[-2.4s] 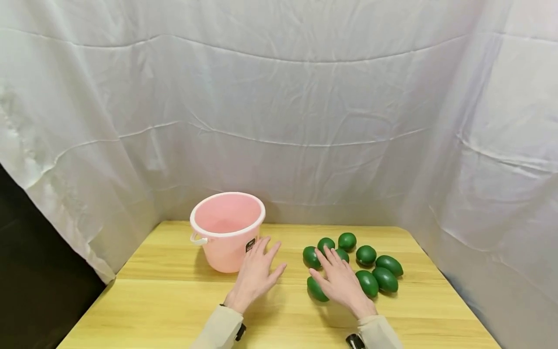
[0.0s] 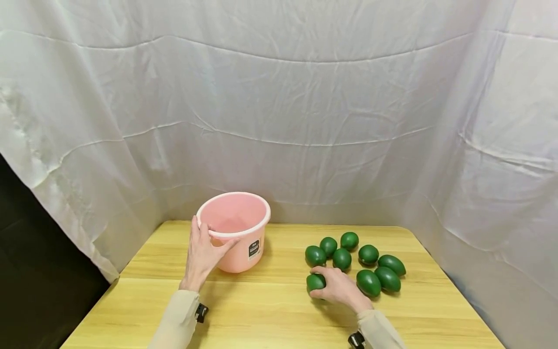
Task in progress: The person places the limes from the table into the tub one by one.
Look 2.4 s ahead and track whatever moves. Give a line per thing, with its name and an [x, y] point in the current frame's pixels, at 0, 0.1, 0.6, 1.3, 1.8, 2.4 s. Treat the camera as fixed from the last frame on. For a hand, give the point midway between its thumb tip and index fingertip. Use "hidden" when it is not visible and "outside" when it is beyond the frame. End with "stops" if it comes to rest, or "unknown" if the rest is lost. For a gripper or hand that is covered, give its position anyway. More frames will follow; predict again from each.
green lime: [318, 284] [316, 280] [303, 260] [288, 228] [277, 213] [255, 215]
right hand: [311, 281] [308, 277] [295, 254] [283, 224] [274, 209] [251, 211]

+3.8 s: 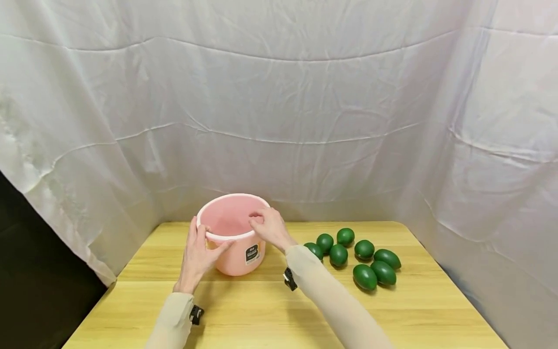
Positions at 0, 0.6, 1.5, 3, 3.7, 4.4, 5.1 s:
green lime: [364, 277] [364, 277] [364, 277] [364, 277] [363, 278] [355, 278] [342, 267]
right hand: [251, 217] [267, 214] [293, 230] [342, 258] [359, 269] [349, 276] [336, 268]

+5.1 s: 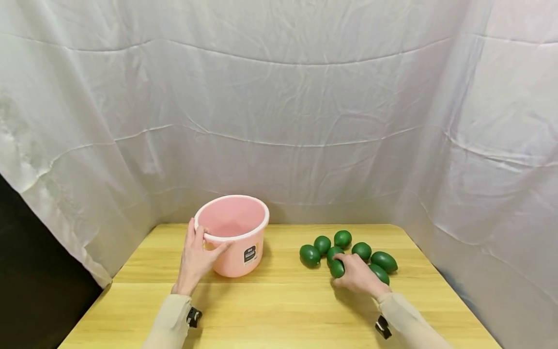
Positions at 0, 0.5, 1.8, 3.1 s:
green lime: [340, 269] [320, 253] [285, 234] [253, 217]
right hand: [334, 270] [312, 252] [277, 230] [247, 213]

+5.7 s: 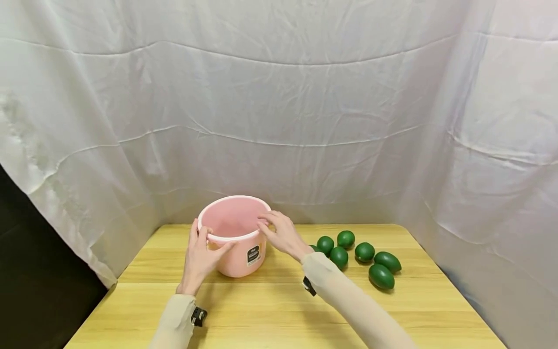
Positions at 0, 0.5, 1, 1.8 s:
right hand: [259, 221] [275, 224] [291, 232] [316, 239]

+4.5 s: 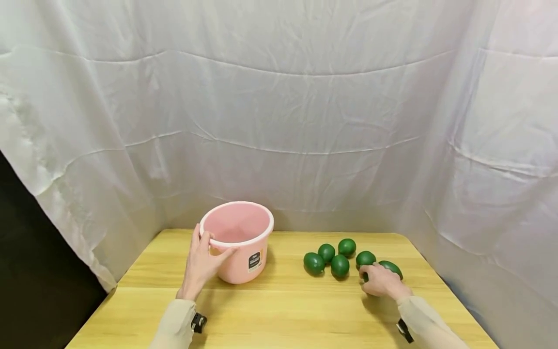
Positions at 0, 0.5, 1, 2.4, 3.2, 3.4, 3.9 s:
green lime: [372, 279] [358, 267] [328, 254] [278, 228] [258, 223] [256, 222] [250, 224]
right hand: [364, 282] [348, 270] [321, 254] [275, 224] [254, 218] [252, 219] [246, 220]

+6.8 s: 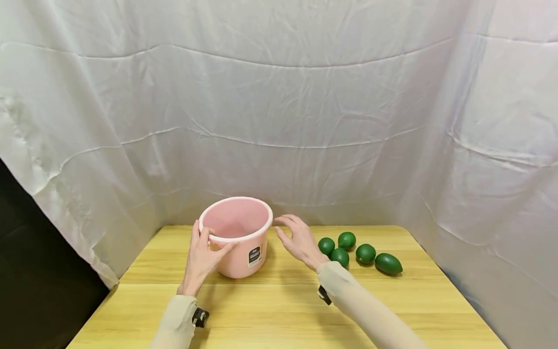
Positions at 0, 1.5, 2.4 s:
right hand: [277, 225] [371, 245] [380, 261]

